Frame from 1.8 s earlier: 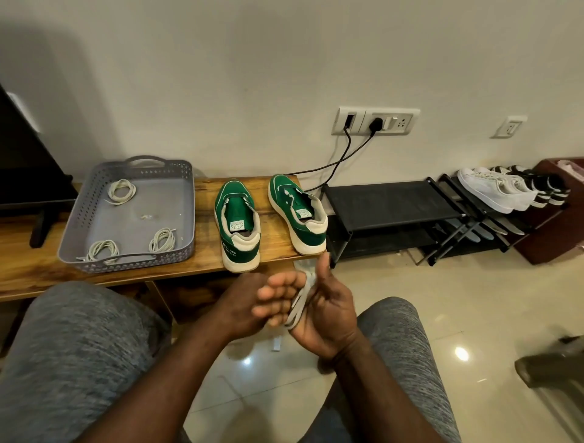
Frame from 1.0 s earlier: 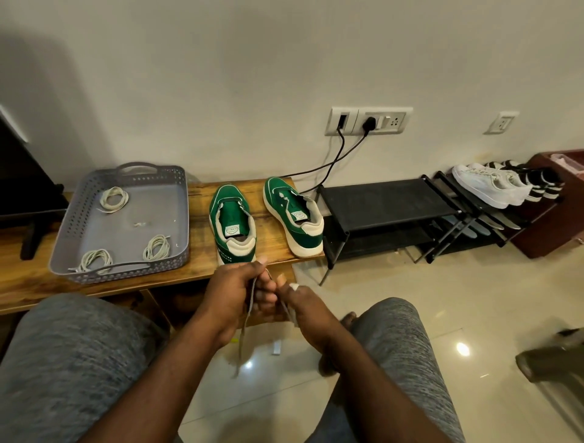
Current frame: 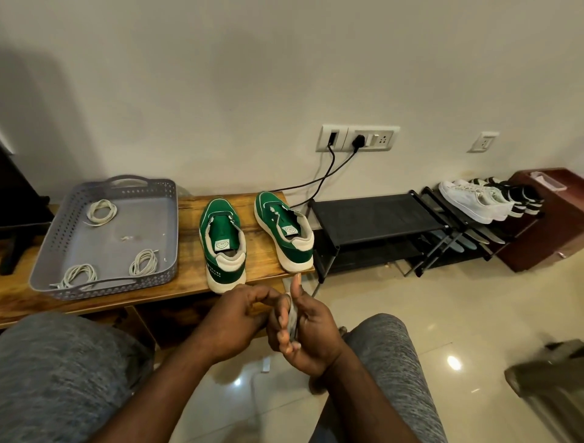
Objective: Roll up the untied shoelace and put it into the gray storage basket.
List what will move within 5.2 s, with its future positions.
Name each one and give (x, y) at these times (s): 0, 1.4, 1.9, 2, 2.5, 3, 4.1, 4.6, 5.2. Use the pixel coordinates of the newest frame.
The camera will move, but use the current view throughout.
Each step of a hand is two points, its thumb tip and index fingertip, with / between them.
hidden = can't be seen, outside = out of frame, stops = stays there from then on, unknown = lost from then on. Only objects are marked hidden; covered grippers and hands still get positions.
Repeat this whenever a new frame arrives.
off-white shoelace: (292, 318) (277, 315) (302, 308) (303, 304) (310, 296) (303, 294) (286, 297) (285, 293) (288, 290)
left hand: (270, 314)/(287, 308) (256, 282)/(273, 278) (274, 316)/(290, 319) (281, 320)/(289, 329) (294, 316)/(293, 333) (289, 320)/(300, 316) (286, 320)/(280, 311) (280, 308)/(276, 311) (278, 302)/(278, 301)
right hand: (291, 278)/(276, 322) (270, 293)/(270, 338) (330, 268)/(282, 297) (345, 267)/(285, 276) (343, 268)/(289, 266) (328, 270)/(277, 273) (308, 271)/(267, 275) (302, 270)/(267, 272) (302, 266)/(267, 268)

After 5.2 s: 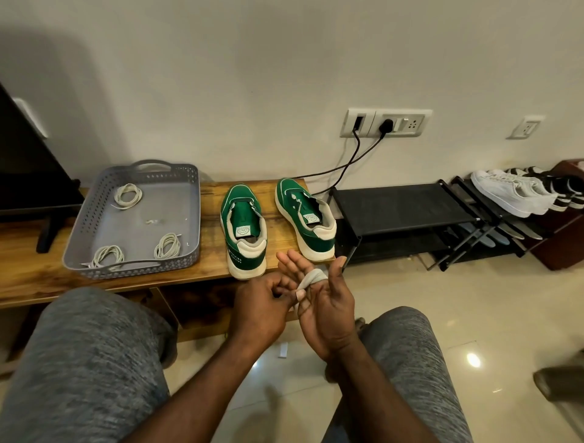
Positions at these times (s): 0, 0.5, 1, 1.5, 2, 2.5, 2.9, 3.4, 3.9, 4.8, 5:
off-white shoelace: (310, 279) (304, 278) (295, 277) (287, 266) (277, 256) (243, 235) (198, 199) (169, 194) (165, 189) stops
left hand: (300, 291)/(300, 290) (294, 288)/(292, 288) (278, 287)/(282, 280) (271, 282)/(274, 272) (265, 258)/(265, 251) (231, 228)/(235, 225) (184, 190)/(188, 196) (152, 193)/(150, 196) (148, 184)/(147, 185) (247, 249)/(250, 228) (248, 248)/(254, 231)
right hand: (327, 255)/(289, 256) (331, 255)/(286, 263) (317, 251)/(275, 263) (303, 238)/(261, 256) (270, 260)/(262, 248) (251, 238)/(256, 224) (204, 194)/(202, 179) (174, 185)/(172, 176) (173, 179)/(171, 168) (251, 253)/(253, 235) (258, 261)/(256, 238)

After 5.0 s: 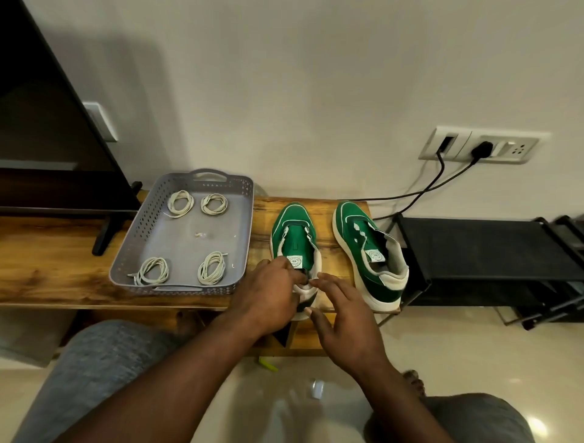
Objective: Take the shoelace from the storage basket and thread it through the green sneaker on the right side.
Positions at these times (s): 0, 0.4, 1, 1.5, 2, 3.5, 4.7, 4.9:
off-white shoelace: (212, 269) (237, 262) (279, 250) (319, 239) (344, 229) (331, 255) (357, 244) (358, 237)
left hand: (299, 291)/(308, 270) (234, 248)/(241, 244) (232, 260)/(230, 246) (323, 232)/(320, 216) (333, 210)/(335, 198) (307, 265)/(306, 258) (370, 248)/(364, 254) (355, 214)/(352, 219)
right hand: (310, 310)/(310, 280) (307, 298)/(308, 275) (316, 285)/(319, 271) (322, 272)/(336, 241) (369, 259)/(360, 257) (370, 273)/(371, 262) (377, 258)/(377, 254) (381, 257)/(376, 256)

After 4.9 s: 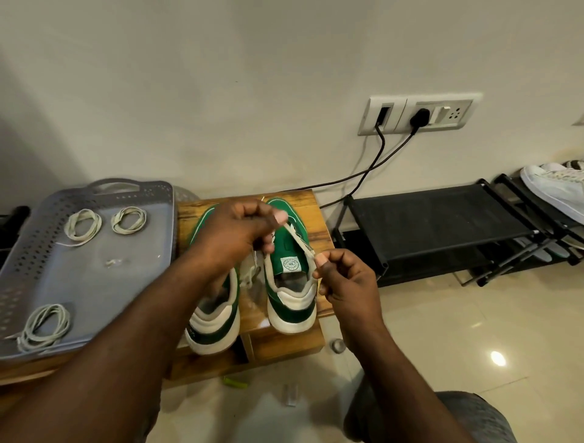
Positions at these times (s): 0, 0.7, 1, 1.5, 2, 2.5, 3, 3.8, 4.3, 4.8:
off-white shoelace: (297, 237) (292, 246) (286, 247) (291, 259) (302, 224) (315, 238) (311, 244) (302, 243) (301, 246) (310, 248)
green sneaker: (289, 265) (289, 265) (289, 265) (289, 265) (300, 254) (297, 264) (295, 273) stops
left hand: (281, 216)/(280, 220) (275, 252)/(263, 211) (274, 261)/(274, 234) (276, 261)/(278, 245) (284, 223)/(279, 209) (273, 247)/(290, 242) (292, 251)/(295, 250) (292, 246)/(294, 250) (294, 241)/(292, 246) (289, 244)/(288, 242)
right hand: (323, 259)/(317, 258) (341, 249)/(325, 239) (332, 231)/(326, 233) (319, 237)/(311, 228) (329, 218)/(327, 210) (308, 234)/(308, 235) (313, 244)/(308, 242) (309, 244)/(306, 243) (307, 244)/(303, 242) (309, 249)/(306, 231)

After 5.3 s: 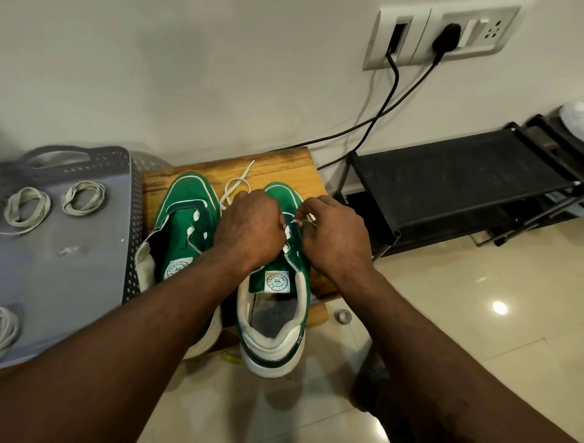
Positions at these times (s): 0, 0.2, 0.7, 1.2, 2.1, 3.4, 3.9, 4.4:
off-white shoelace: (301, 220) (300, 220) (294, 214) (284, 218) (283, 193) (284, 178) (295, 208) (290, 212)
green sneaker: (276, 279) (275, 280) (274, 281) (279, 284) (279, 276) (284, 270) (282, 269) (299, 271)
left hand: (278, 225)/(281, 225) (280, 222)/(278, 216) (273, 223)/(272, 217) (273, 221)/(264, 220) (275, 149)/(278, 167) (283, 145)/(281, 157) (289, 212)/(267, 205) (280, 221)/(279, 214)
right hand: (303, 219)/(297, 209) (299, 221)/(296, 200) (287, 212)/(301, 200) (283, 238)/(289, 216) (301, 222)/(306, 219) (309, 219)/(308, 212) (309, 219)/(308, 210) (311, 205)/(303, 206)

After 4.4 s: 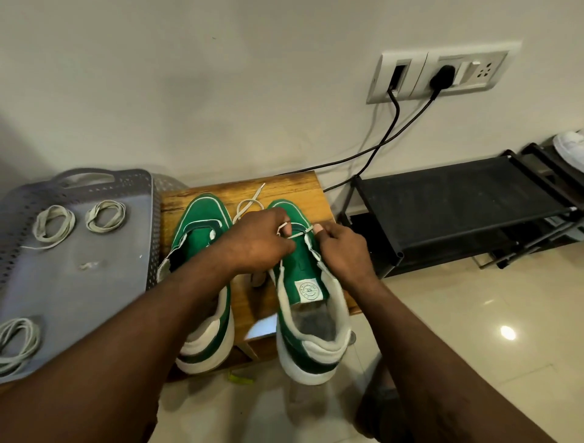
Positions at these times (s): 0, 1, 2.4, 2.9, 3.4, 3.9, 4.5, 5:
off-white shoelace: (299, 233) (315, 220) (308, 222) (302, 210) (298, 222) (307, 221) (301, 226) (288, 232)
green sneaker: (308, 290) (293, 287) stops
left hand: (291, 242)/(290, 235) (281, 240)/(279, 238) (296, 209)/(289, 222) (283, 204)/(268, 211) (291, 210)/(289, 220) (286, 212)/(284, 224) (284, 221)/(283, 230) (287, 246)/(275, 238)
right hand: (319, 227)/(311, 227) (346, 197)/(363, 174) (293, 230)/(311, 202) (327, 204)/(326, 214) (303, 214)/(295, 216) (310, 218)/(315, 201) (292, 223)/(291, 219) (296, 232)/(297, 238)

